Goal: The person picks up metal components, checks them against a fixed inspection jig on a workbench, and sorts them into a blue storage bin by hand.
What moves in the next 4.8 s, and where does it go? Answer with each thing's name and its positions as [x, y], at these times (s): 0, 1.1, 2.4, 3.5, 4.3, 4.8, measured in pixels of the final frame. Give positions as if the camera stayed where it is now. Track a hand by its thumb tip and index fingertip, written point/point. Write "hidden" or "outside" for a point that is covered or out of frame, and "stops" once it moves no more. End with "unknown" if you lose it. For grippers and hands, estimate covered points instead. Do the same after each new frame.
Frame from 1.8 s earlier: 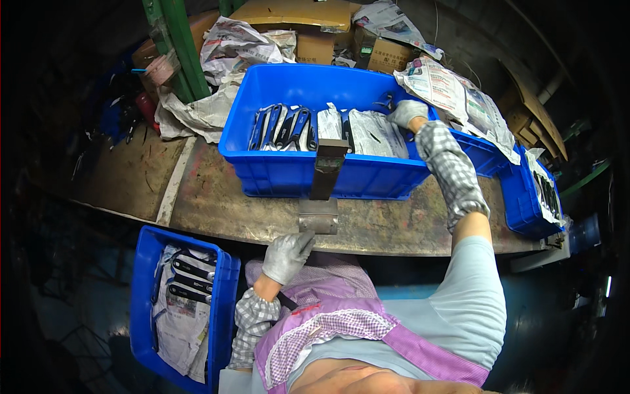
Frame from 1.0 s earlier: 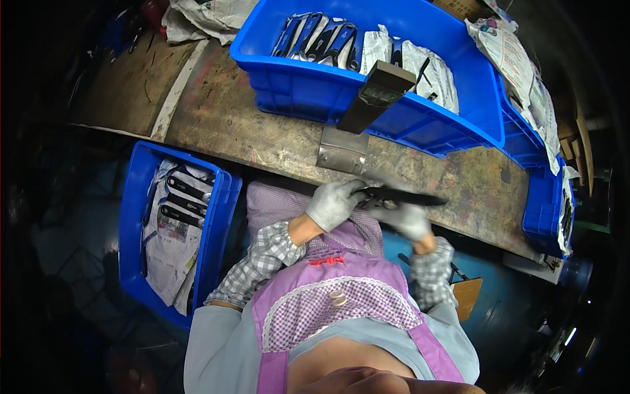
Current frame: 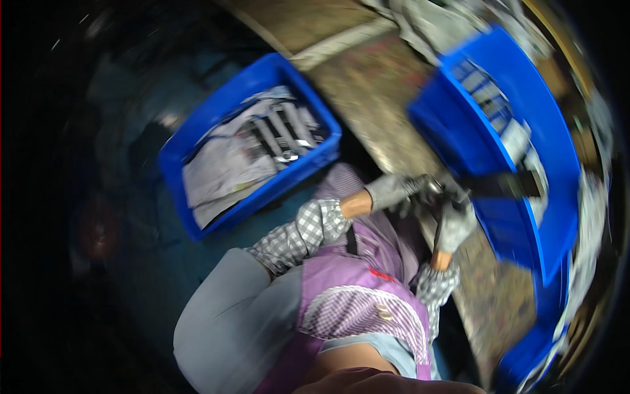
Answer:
black-handled metal wrench: [433, 189] [256, 149] stops
black-handled metal wrench: hidden [521, 165] [472, 186] [253, 150] [246, 156] [246, 156]
black-handled metal wrench: [502, 130] [502, 130] [502, 130] hidden [542, 120] [493, 236]
left hand: [426, 191]/[409, 201] [333, 130]/[331, 120] [430, 202]/[418, 184] [255, 160]/[250, 144] [424, 201]/[434, 184] [411, 182]/[414, 175]
right hand: [439, 196]/[442, 187] [534, 160]/[530, 142] [450, 212]/[466, 202] [510, 233]/[508, 234] [538, 134]/[540, 123] [489, 233]/[496, 224]

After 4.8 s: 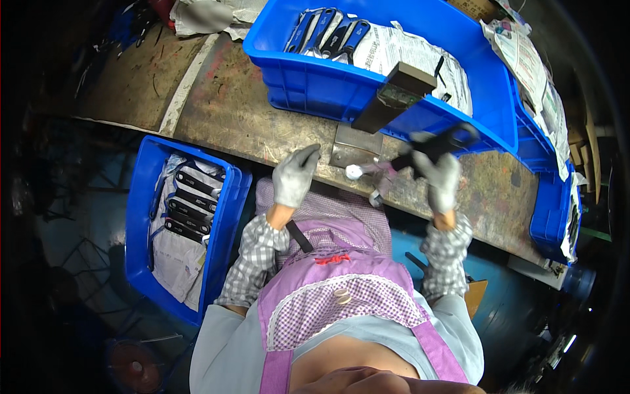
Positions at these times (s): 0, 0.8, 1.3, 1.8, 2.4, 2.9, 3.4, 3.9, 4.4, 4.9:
black-handled metal wrench: [421, 154] [379, 119] [219, 242] [186, 239] [185, 248] stops
black-handled metal wrench: [352, 40] [352, 40] hidden hidden [366, 49] [425, 224] [421, 151] [387, 137] [378, 118] [245, 208]
left hand: [317, 158]/[316, 150] [351, 159]/[330, 157] [231, 215]/[233, 215] [197, 245]/[186, 238] [274, 162]/[270, 150] [362, 165]/[379, 154] [356, 158]/[359, 139] [317, 171]/[323, 164] [349, 164]/[326, 160] [256, 221]/[250, 207]
right hand: [418, 151]/[421, 137] [374, 155]/[378, 142] [313, 169]/[301, 161] [403, 165]/[393, 164] [372, 29]/[369, 27] [393, 203]/[410, 190] [400, 156]/[402, 161] [360, 145]/[365, 137] [368, 161]/[376, 144] [313, 194]/[293, 192]

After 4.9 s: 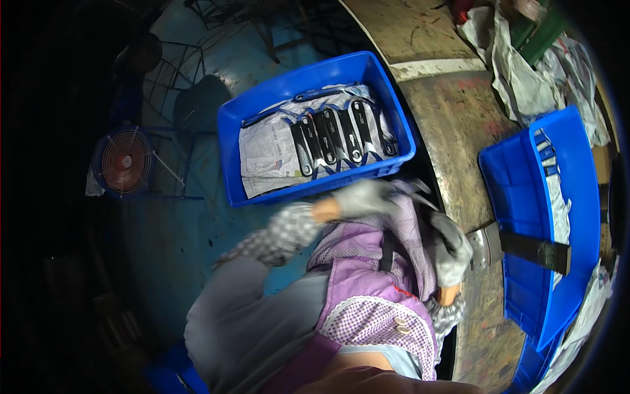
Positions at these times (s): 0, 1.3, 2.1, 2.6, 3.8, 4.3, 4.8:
black-handled metal wrench: [399, 192] [286, 152] stops
black-handled metal wrench: hidden [557, 186] [513, 257] [512, 244] [273, 154] [278, 157] [278, 157]
black-handled metal wrench: [540, 155] [540, 155] [540, 155] [540, 155] [540, 155] [588, 171] [490, 277]
left hand: [390, 207]/[390, 192] [430, 175]/[438, 162] [469, 225]/[473, 217] [471, 248]/[463, 230] [278, 134]/[272, 126] [465, 151]/[481, 144] [455, 252]/[456, 244]
right hand: [443, 240]/[440, 226] [567, 197]/[568, 184] [493, 248]/[501, 245] [483, 260]/[495, 255] [559, 201]/[556, 185] [580, 191]/[591, 187] [475, 257]/[482, 250]

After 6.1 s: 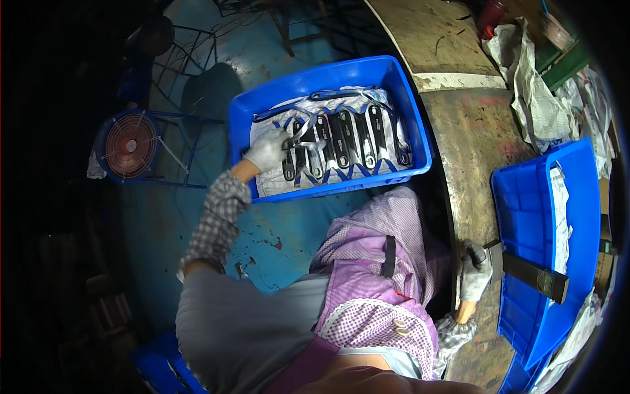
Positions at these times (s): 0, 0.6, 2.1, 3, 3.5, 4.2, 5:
black-handled metal wrench: [301, 138] [274, 150] stops
black-handled metal wrench: [545, 167] [545, 167] [513, 270] [265, 156] [261, 146] hidden hidden
left hand: [290, 154]/[291, 143] [280, 158]/[271, 136] [473, 256]/[474, 242] [279, 142]/[272, 144] [276, 135]/[267, 131] [532, 219]/[538, 207] [549, 186]/[551, 181]
right hand: [465, 254]/[464, 242] [575, 272]/[578, 260] [494, 269]/[504, 263] [464, 242]/[466, 227] [568, 286]/[571, 276] [517, 291]/[523, 283] unknown

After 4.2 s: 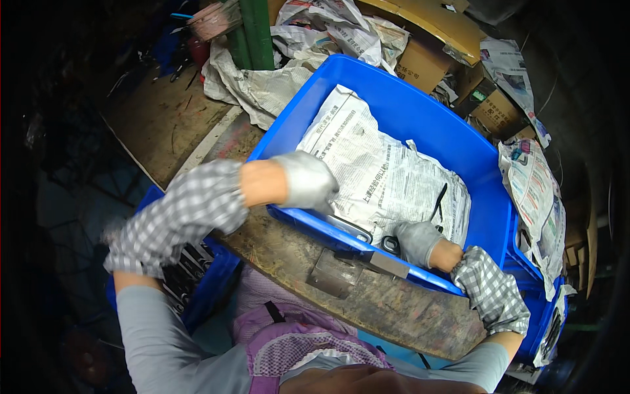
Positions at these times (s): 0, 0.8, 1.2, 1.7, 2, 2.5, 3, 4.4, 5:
black-handled metal wrench: [391, 244] [559, 286] [390, 283] [395, 302] stops
black-handled metal wrench: [346, 226] [346, 226] [346, 226] [339, 223] [325, 217] [229, 145] [362, 298] [341, 277] [365, 304]
left hand: [323, 209]/[327, 186] [327, 152]/[332, 141] [340, 151]/[341, 140] [300, 196]/[300, 189] [301, 193]/[305, 184] [234, 152]/[239, 148] [301, 284]/[306, 278] [305, 253]/[300, 244] [322, 217]/[353, 203]
right hand: [404, 251]/[406, 238] [539, 259]/[548, 227] [379, 295]/[385, 274] [422, 295]/[418, 283] [419, 255]/[417, 239] [418, 309]/[413, 297] [341, 288]/[347, 281] [327, 280]/[338, 269] [348, 317]/[353, 315]

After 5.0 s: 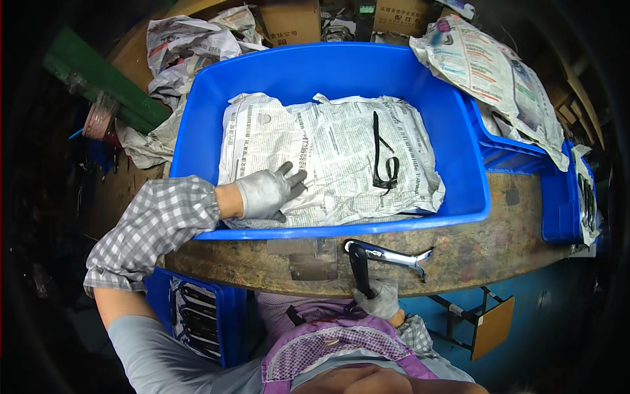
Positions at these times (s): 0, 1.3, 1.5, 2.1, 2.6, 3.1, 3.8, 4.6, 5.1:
black-handled metal wrench: [361, 273] [269, 298] [169, 300] [203, 272] [190, 317] [183, 322] [179, 348] stops
newspaper liner sheet: [330, 158] [129, 281] [162, 319] [208, 325] [205, 331] [206, 324] [202, 335] [198, 334] [192, 340]
left hand: [277, 214]/[299, 184] [137, 319]/[132, 313] [183, 349]/[180, 346] [194, 348]/[186, 342] [193, 346]/[180, 344] [196, 338]/[186, 343] [205, 351]/[194, 346] [211, 372]/[202, 366] [207, 370]/[191, 365]
right hand: [356, 292]/[360, 287] [276, 317]/[265, 304] [194, 315]/[187, 298] [212, 277]/[217, 267] [201, 310]/[193, 306] [193, 316]/[186, 313] [205, 323]/[203, 319] [220, 340]/[212, 331] [203, 347]/[199, 346]

